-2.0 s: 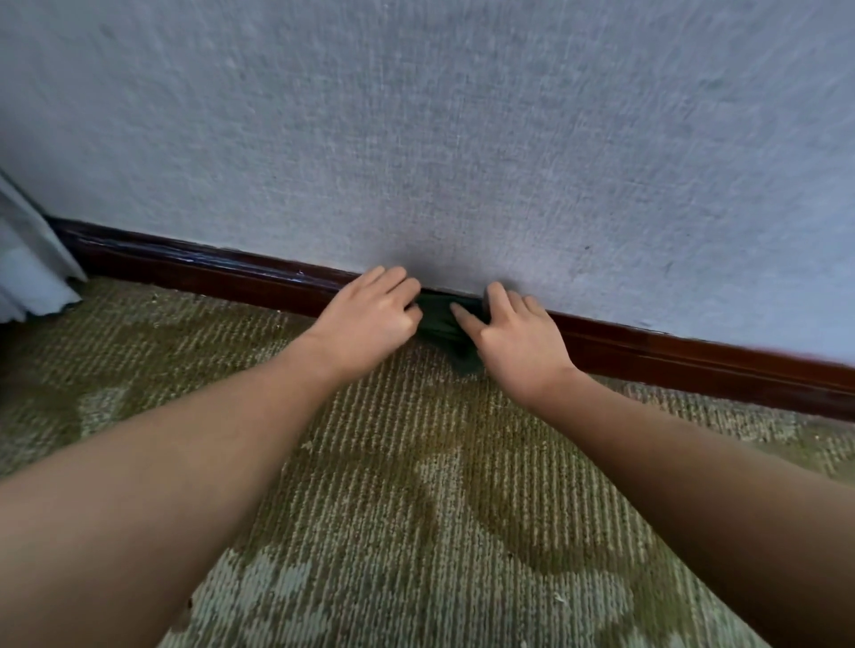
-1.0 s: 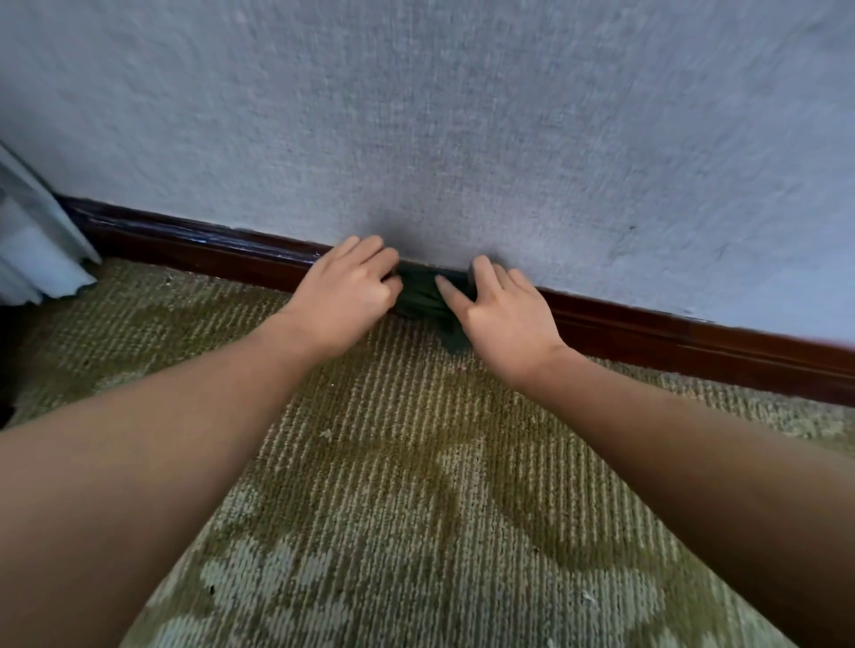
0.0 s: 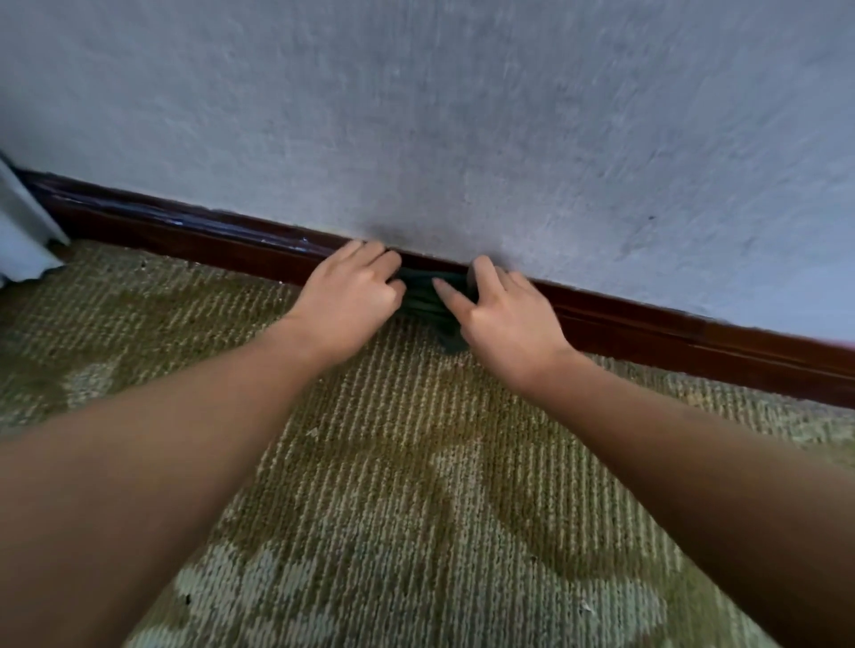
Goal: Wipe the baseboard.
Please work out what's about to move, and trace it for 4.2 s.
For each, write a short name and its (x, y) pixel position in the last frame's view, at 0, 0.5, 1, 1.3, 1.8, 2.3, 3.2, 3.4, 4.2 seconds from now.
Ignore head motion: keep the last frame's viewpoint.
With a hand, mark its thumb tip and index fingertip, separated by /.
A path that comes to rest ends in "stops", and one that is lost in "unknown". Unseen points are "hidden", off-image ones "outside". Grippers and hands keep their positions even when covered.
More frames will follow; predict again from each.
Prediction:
dark green cloth: (430, 299) (461, 306) (433, 301) (439, 300) (512, 315) (501, 314) (342, 275) (332, 271) (318, 267)
left hand: (377, 306)/(365, 312) (416, 295)/(409, 301) (371, 283)/(380, 279) (388, 290)/(381, 292) (456, 305)/(450, 315) (440, 310)/(431, 320) (293, 258)/(290, 266) (268, 260)/(268, 258) (261, 258)/(268, 264)
right hand: (469, 315)/(436, 261) (535, 341)/(500, 288) (480, 322)/(451, 262) (479, 315)/(444, 257) (575, 350)/(533, 297) (541, 327)/(505, 271) (386, 285)/(356, 239) (375, 277)/(346, 238) (367, 277)/(327, 229)

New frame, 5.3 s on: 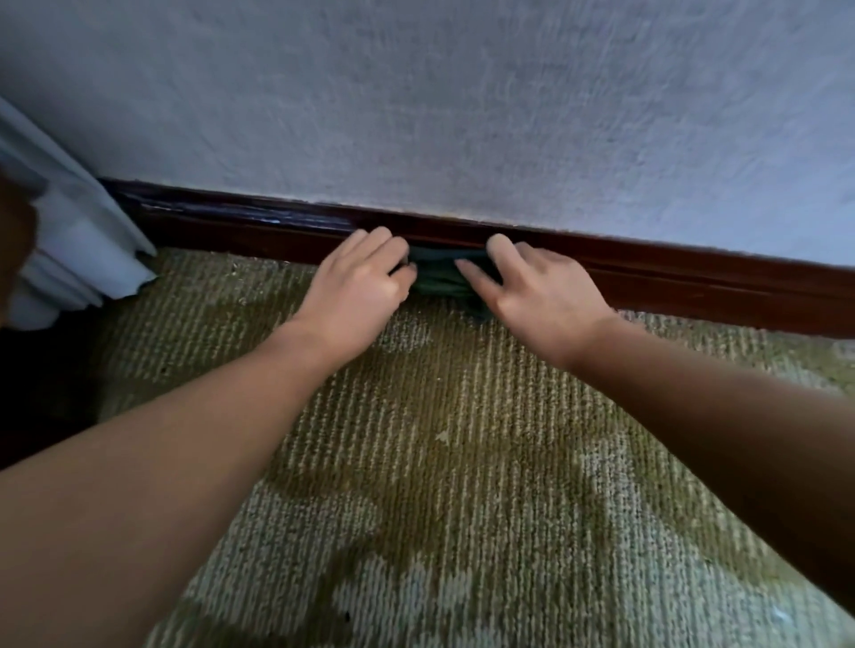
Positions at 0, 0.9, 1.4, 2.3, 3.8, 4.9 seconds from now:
dark green cloth: (442, 275) (440, 269) (440, 251) (436, 260) (376, 250) (317, 246)
left hand: (398, 265)/(388, 273) (380, 256)/(376, 259) (386, 237)/(376, 246) (364, 256)/(379, 249) (332, 222)/(327, 235) (263, 220)/(273, 233)
right hand: (506, 278)/(476, 262) (504, 281)/(451, 218) (491, 258)/(452, 198) (492, 282)/(449, 218) (436, 275)/(390, 208) (394, 293)/(360, 238)

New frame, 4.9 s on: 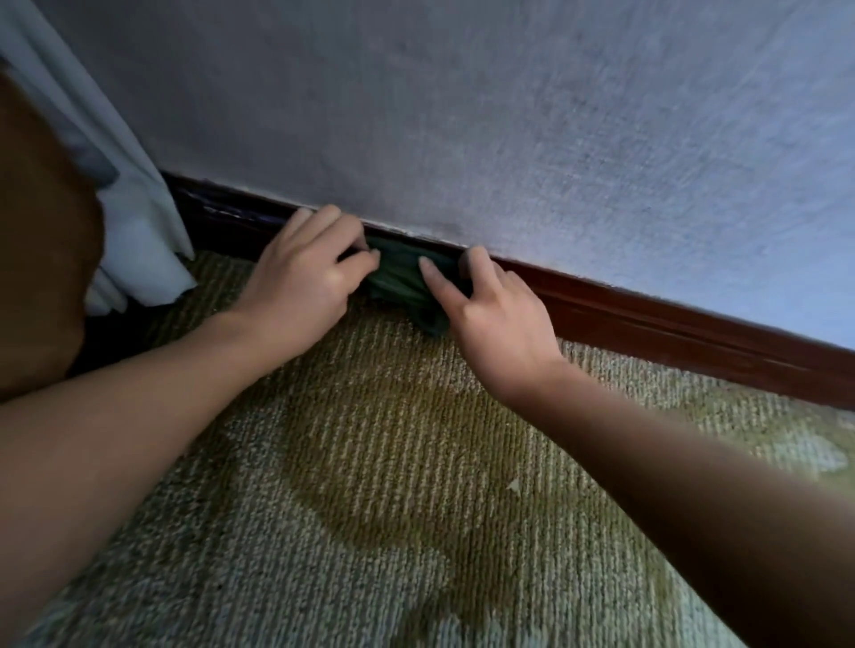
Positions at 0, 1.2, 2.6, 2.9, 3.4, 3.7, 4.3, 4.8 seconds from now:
dark green cloth: (403, 278) (385, 290) (377, 270) (332, 260) (327, 260) (317, 255) (296, 250) (255, 246)
left hand: (357, 246)/(359, 260) (335, 270)/(331, 283) (333, 239)/(341, 239) (294, 226)/(293, 235) (293, 231)/(285, 241) (273, 219)/(260, 238) (255, 213)/(247, 233) (199, 221)/(213, 227)
right hand: (472, 334)/(445, 275) (441, 306)/(416, 270) (443, 285)/(410, 246) (390, 275)/(350, 217) (378, 273)/(336, 214) (366, 263)/(326, 203) (351, 270)/(305, 202) (305, 261)/(257, 194)

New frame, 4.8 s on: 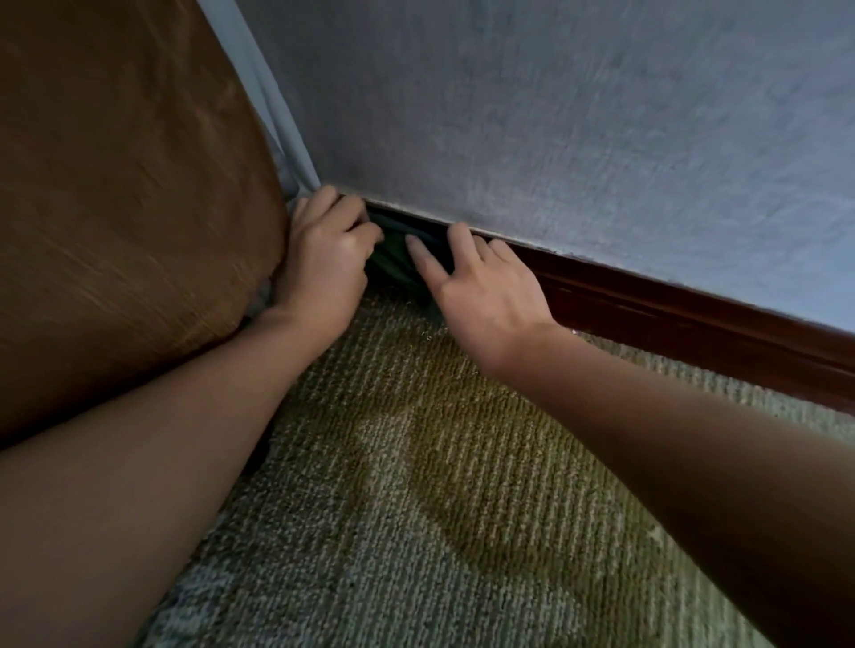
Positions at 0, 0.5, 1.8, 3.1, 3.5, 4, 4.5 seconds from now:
dark green cloth: (399, 261) (360, 239) (371, 231) (553, 297) (664, 325) (661, 330) (715, 352)
left hand: (352, 236)/(363, 241) (308, 236)/(321, 225) (313, 225)/(333, 206) (508, 281)/(502, 307) (624, 314)/(605, 334) (633, 311)/(616, 325) (677, 331)/(661, 335)
right hand: (445, 277)/(408, 210) (389, 256)/(363, 195) (404, 238)/(380, 172) (628, 323)/(582, 285) (726, 359)/(671, 317) (723, 382)/(686, 311) (786, 401)/(745, 323)

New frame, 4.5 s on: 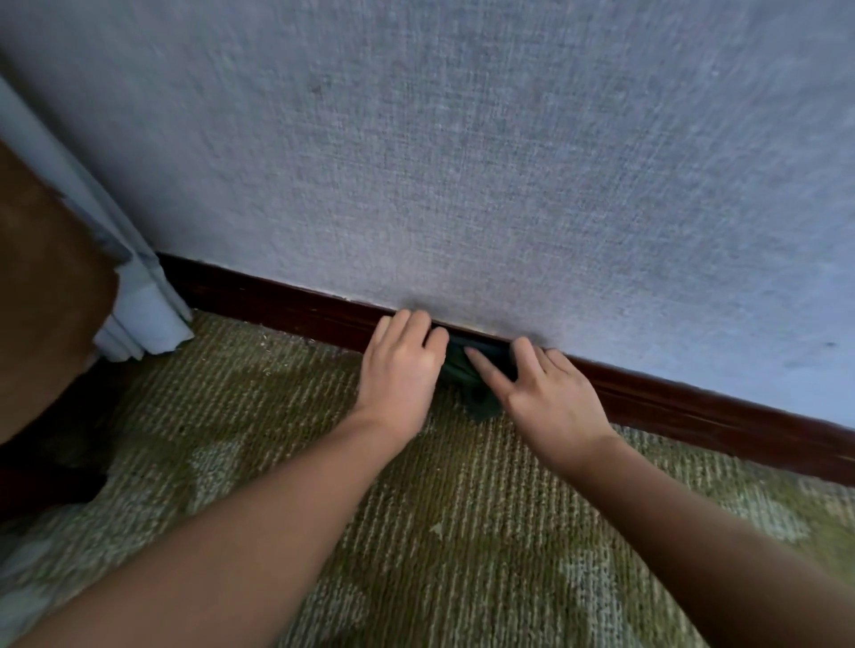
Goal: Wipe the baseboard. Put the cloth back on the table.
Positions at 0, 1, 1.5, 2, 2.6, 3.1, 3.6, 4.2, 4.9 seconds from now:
dark green cloth: (466, 371) (605, 408) (776, 440) hidden hidden hidden hidden hidden hidden
left hand: (418, 354)/(425, 360) (543, 392)/(544, 401) (652, 415)/(685, 420) unknown
right hand: (532, 409)/(491, 349) (642, 419)/(602, 358) (810, 450)/(748, 368) unknown

